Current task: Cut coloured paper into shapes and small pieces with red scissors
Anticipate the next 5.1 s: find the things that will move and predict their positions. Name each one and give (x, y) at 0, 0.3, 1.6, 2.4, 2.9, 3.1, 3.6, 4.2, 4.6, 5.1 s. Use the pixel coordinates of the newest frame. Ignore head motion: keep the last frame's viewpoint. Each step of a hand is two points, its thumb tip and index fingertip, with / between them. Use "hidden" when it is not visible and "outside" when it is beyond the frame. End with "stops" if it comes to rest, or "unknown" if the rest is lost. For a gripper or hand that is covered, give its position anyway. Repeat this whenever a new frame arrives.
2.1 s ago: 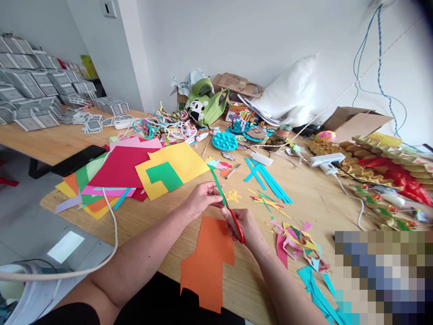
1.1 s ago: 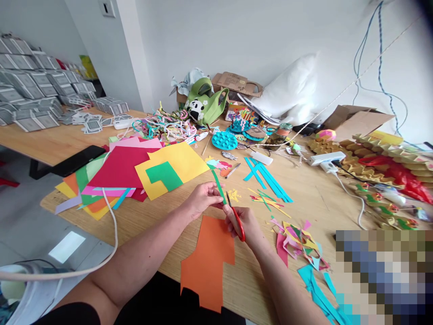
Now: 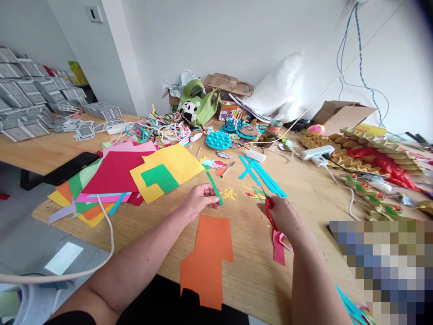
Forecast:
red-handled scissors: (269, 208) (277, 201) (295, 206) (260, 214) stops
narrow green paper strip: (214, 188) (211, 185) (263, 194) (259, 190) stops
left hand: (222, 199)/(222, 192) (220, 194)/(215, 192) (262, 197)/(260, 199) (258, 192)/(257, 193) stops
right hand: (260, 204)/(264, 210) (276, 198)/(277, 198) (275, 193)/(271, 200) (250, 196)/(248, 215) stops

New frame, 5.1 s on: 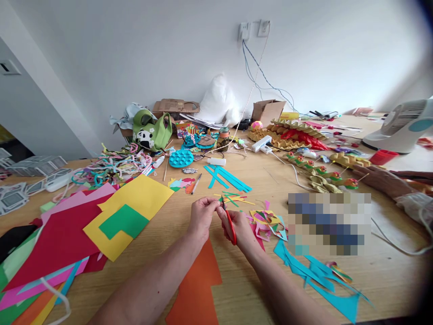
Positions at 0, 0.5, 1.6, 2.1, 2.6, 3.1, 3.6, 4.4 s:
red-handled scissors: (229, 220) (230, 221) (241, 213) (236, 216) (228, 198) (209, 200) (210, 216) (211, 218)
narrow green paper strip: (222, 200) (223, 199) (211, 230) (198, 232) (200, 201) (171, 204) (176, 198) (182, 198)
left hand: (220, 203)/(221, 204) (223, 202)/(222, 201) (231, 214)/(223, 191) (222, 224)/(227, 199) (194, 215)/(189, 198) (187, 202)/(190, 204) (191, 193)/(191, 195) (198, 196)/(197, 196)
right hand: (215, 209)/(223, 227) (216, 209)/(224, 227) (225, 205)/(227, 209) (218, 213)/(223, 214) (209, 194)/(216, 195) (191, 196)/(198, 197) (198, 204)/(202, 221) (196, 209)/(206, 226)

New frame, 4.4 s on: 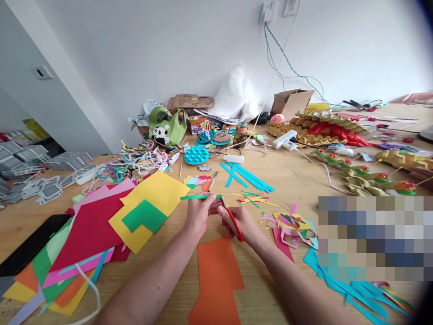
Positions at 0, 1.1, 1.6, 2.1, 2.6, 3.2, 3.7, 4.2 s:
narrow green paper strip: (201, 197) (201, 196) (201, 197) (201, 199) (198, 201) (203, 209) stops
left hand: (218, 195)/(216, 196) (218, 196)/(216, 196) (218, 197)/(217, 198) (216, 199)/(214, 200) (213, 198)/(211, 199) (218, 201)/(217, 203) (219, 201)/(219, 204) (222, 201)/(223, 205)

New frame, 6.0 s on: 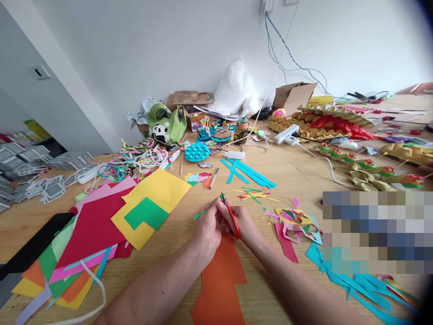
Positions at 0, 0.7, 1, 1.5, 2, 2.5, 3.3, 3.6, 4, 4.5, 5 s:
narrow green paper strip: (208, 208) (206, 206) (203, 198) (204, 193) (204, 194) (204, 194) (204, 194) (204, 194) (202, 194) (207, 204) (210, 205)
left hand: (222, 198)/(223, 200) (222, 200)/(221, 201) (217, 197)/(215, 198) (217, 197)/(214, 197) (217, 198)/(213, 198) (216, 198)/(212, 197) (217, 198)/(213, 199) (214, 196)/(211, 197) (214, 195)/(213, 196) (219, 198)/(220, 200) (221, 199)/(222, 202)

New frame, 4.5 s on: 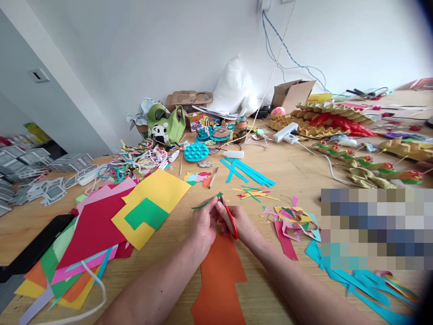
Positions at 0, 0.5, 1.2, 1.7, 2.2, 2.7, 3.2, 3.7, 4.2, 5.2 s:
narrow green paper strip: (206, 203) (210, 204) (211, 204) (211, 204) (211, 204) (211, 204) (209, 205) (202, 194) stops

